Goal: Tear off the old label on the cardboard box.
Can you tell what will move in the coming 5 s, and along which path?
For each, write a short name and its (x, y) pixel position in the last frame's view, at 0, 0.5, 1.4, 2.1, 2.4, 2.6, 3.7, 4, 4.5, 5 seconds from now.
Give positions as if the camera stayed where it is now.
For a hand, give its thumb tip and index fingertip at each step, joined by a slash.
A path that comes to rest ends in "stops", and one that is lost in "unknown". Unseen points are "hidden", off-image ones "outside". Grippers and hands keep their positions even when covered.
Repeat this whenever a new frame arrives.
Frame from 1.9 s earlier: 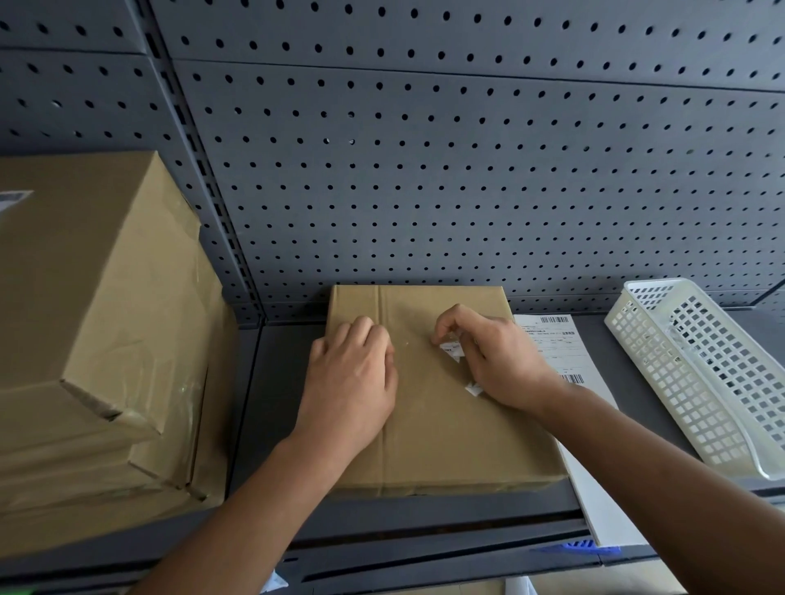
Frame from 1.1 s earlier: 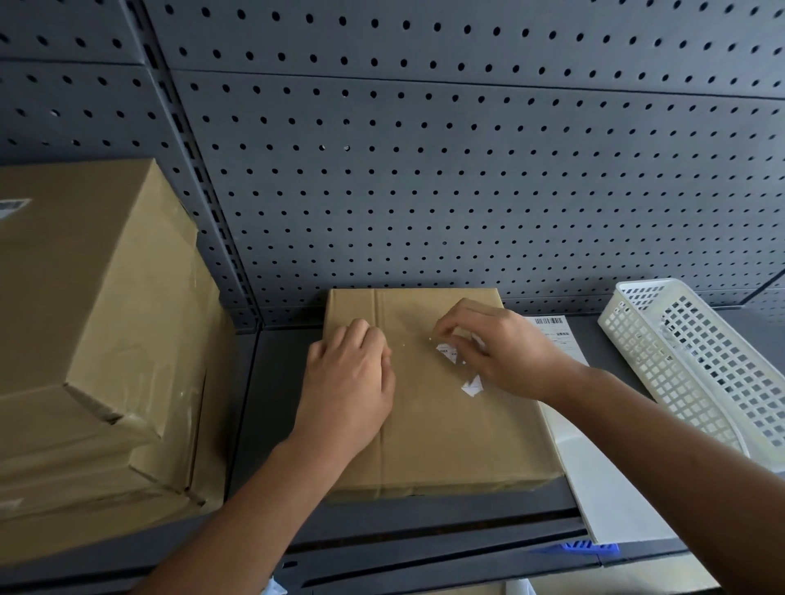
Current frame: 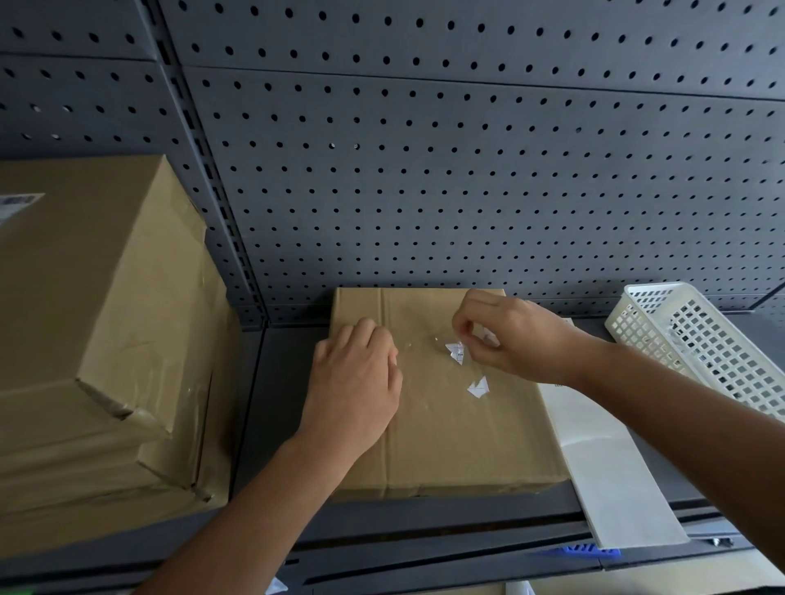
right hand: (471, 340)/(464, 338) (474, 347)/(471, 351) (462, 333)/(440, 333) (489, 338)/(470, 337) (478, 339)/(460, 339) (477, 336)/(455, 340) (486, 336)/(460, 338) (467, 343)/(450, 347) (455, 342)/(456, 349) (459, 344)/(465, 342)

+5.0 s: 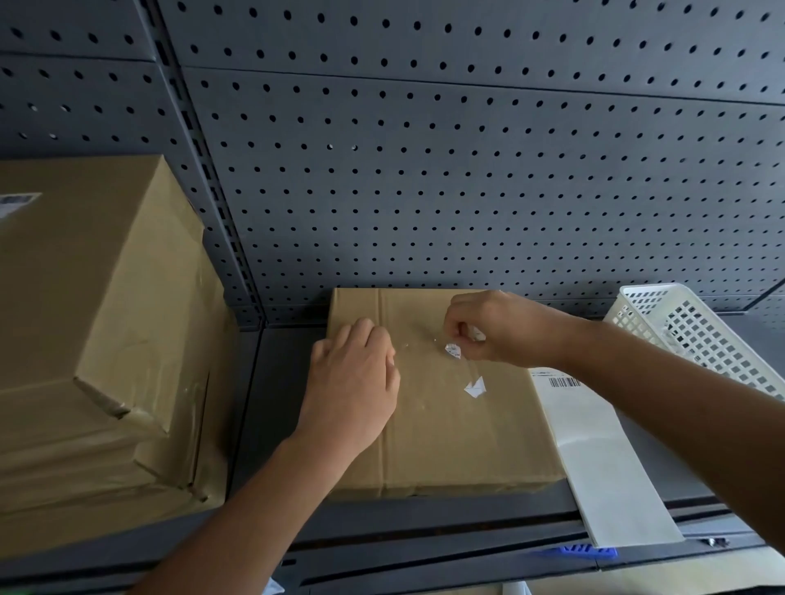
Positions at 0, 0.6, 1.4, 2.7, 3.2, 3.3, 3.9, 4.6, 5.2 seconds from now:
torn white label scraps: (455, 350) (458, 343) (460, 353) (460, 348) (471, 346) (472, 347) (470, 346) (470, 350) (457, 352)
right hand: (456, 344)/(462, 343) (453, 346)/(461, 346) (465, 350)/(464, 354) (468, 343)/(453, 350) (479, 336)/(464, 334) (481, 338)/(462, 336) (483, 337)/(463, 339) (483, 342)/(461, 343) (466, 343)/(474, 349)

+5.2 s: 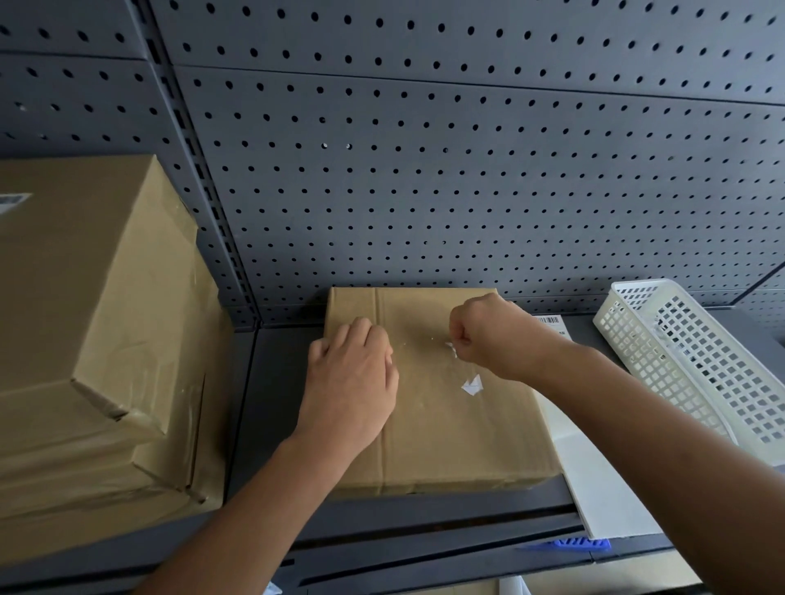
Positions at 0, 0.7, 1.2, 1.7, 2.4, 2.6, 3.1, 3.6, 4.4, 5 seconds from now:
torn white label scraps: (453, 350) (455, 346) (457, 349) (454, 346) (510, 348) (516, 372) (489, 380) (490, 380) (473, 378) (489, 383)
right hand: (461, 340)/(469, 346) (464, 345)/(466, 346) (465, 344)/(464, 352) (457, 339)/(458, 343) (491, 357)/(493, 360) (493, 376)/(496, 378) (491, 373)/(488, 374) (498, 372)/(493, 372) (476, 374)/(473, 363) (474, 388)/(473, 381)

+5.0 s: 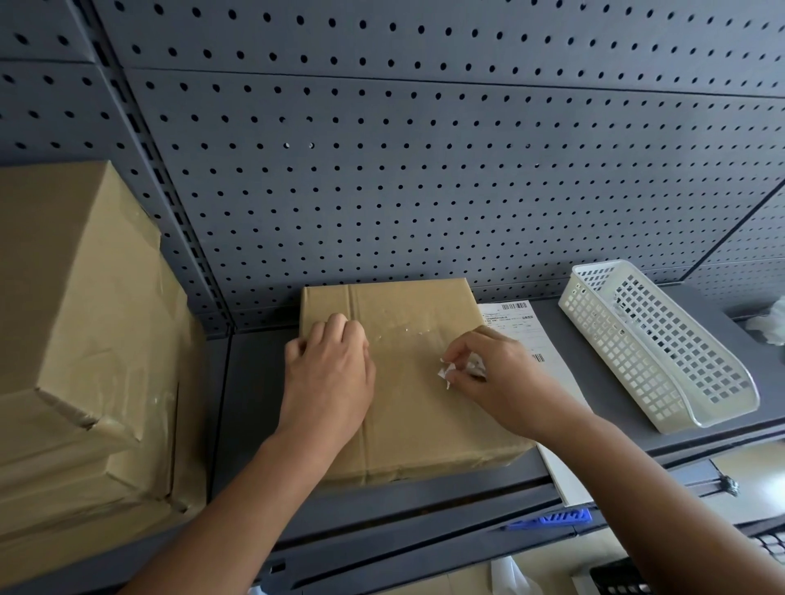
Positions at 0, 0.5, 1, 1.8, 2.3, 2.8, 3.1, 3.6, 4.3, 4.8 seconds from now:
torn white label scraps: (464, 367) (494, 342) (471, 339) (503, 337) (523, 331) (518, 337) (523, 331) (513, 317) (507, 320) (514, 320)
left hand: (357, 349)/(357, 354) (363, 340)/(365, 350) (455, 341)/(452, 330) (481, 320)/(484, 323) (534, 354)/(521, 313) (509, 331)/(508, 325) (506, 325)/(499, 317) (495, 311)/(483, 306) (497, 319)/(483, 312) (500, 316)/(487, 312)
right hand: (450, 373)/(448, 367) (487, 334)/(481, 339) (464, 329)/(455, 331) (514, 324)/(501, 326) (530, 330)/(523, 331) (519, 332)/(506, 335) (535, 323)/(523, 324) (535, 325)/(523, 316) (527, 332)/(502, 312) (539, 326)/(525, 312)

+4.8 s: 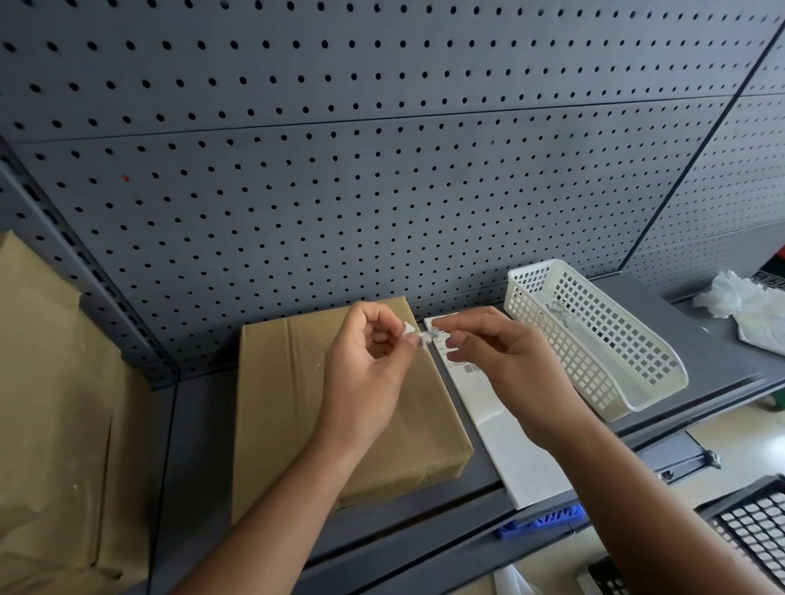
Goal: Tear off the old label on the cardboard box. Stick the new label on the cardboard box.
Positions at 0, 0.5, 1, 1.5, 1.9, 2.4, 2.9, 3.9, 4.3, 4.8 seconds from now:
torn white label scraps: (426, 336) (423, 338) (431, 335) (462, 333) (474, 328) (579, 318) (570, 319) (582, 316) stops
new barcode shipping label: (455, 356) (455, 356) (455, 356) (455, 356) (455, 356) (455, 356) (455, 356) (491, 314) (519, 318) (524, 323)
white label backing sheet: hidden hidden hidden hidden hidden hidden hidden (499, 326) (517, 353) (519, 373)
left hand: (416, 334)/(400, 331) (428, 339)/(409, 333) (422, 339)/(397, 333) (436, 335)/(432, 328) (443, 331)/(429, 325) (327, 363)/(340, 354) (323, 370)/(333, 367) (468, 355)/(469, 362) (505, 333)/(507, 341) (503, 343)/(509, 343)
right hand: (453, 338)/(434, 327) (442, 342)/(424, 332) (442, 343)/(427, 320) (495, 319)/(488, 307) (474, 330)/(475, 325) (601, 313)/(582, 316) (595, 308)/(586, 313) (514, 335)/(506, 323) (521, 367)/(515, 343) (524, 352)/(513, 340)

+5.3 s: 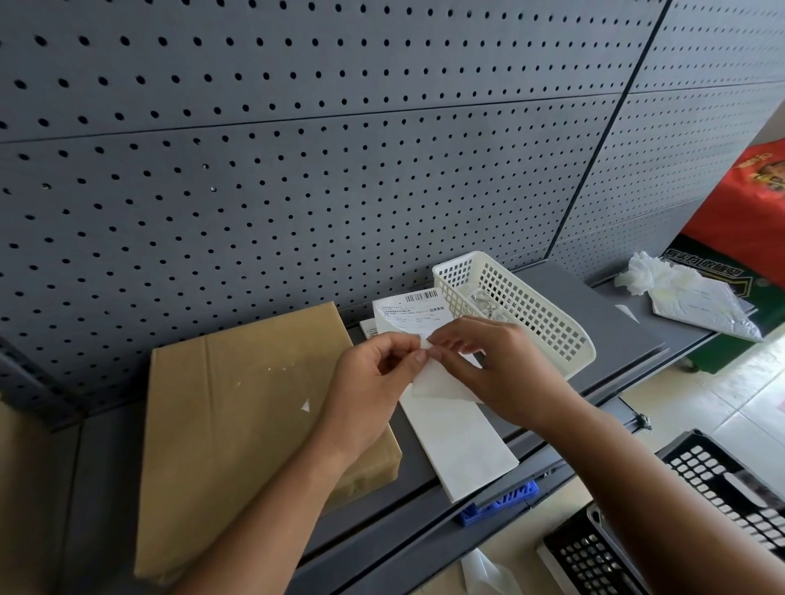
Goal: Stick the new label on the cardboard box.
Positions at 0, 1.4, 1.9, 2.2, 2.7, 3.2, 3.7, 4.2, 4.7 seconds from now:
new barcode shipping label: (418, 325) (424, 300) (422, 314) (415, 308) (414, 307) (444, 297) (496, 202) (495, 172) (369, 303)
white label backing sheet: (438, 378) (427, 332) (419, 333) (420, 339) (426, 343) (442, 350) (451, 330) (433, 335) (397, 357)
left hand: (423, 353)/(430, 346) (411, 362)/(413, 370) (432, 341)/(429, 332) (429, 342)/(419, 323) (444, 347)/(417, 320) (442, 371)/(429, 337) (431, 378)/(424, 344) (435, 371)/(404, 342) (316, 261)/(367, 283)
right hand: (434, 349)/(432, 344) (479, 256)/(469, 274) (451, 284)/(449, 316) (450, 332)/(452, 328) (446, 346)/(452, 342) (488, 285)/(483, 287) (552, 160)/(540, 157) (571, 143)/(559, 141) (428, 328)/(417, 324)

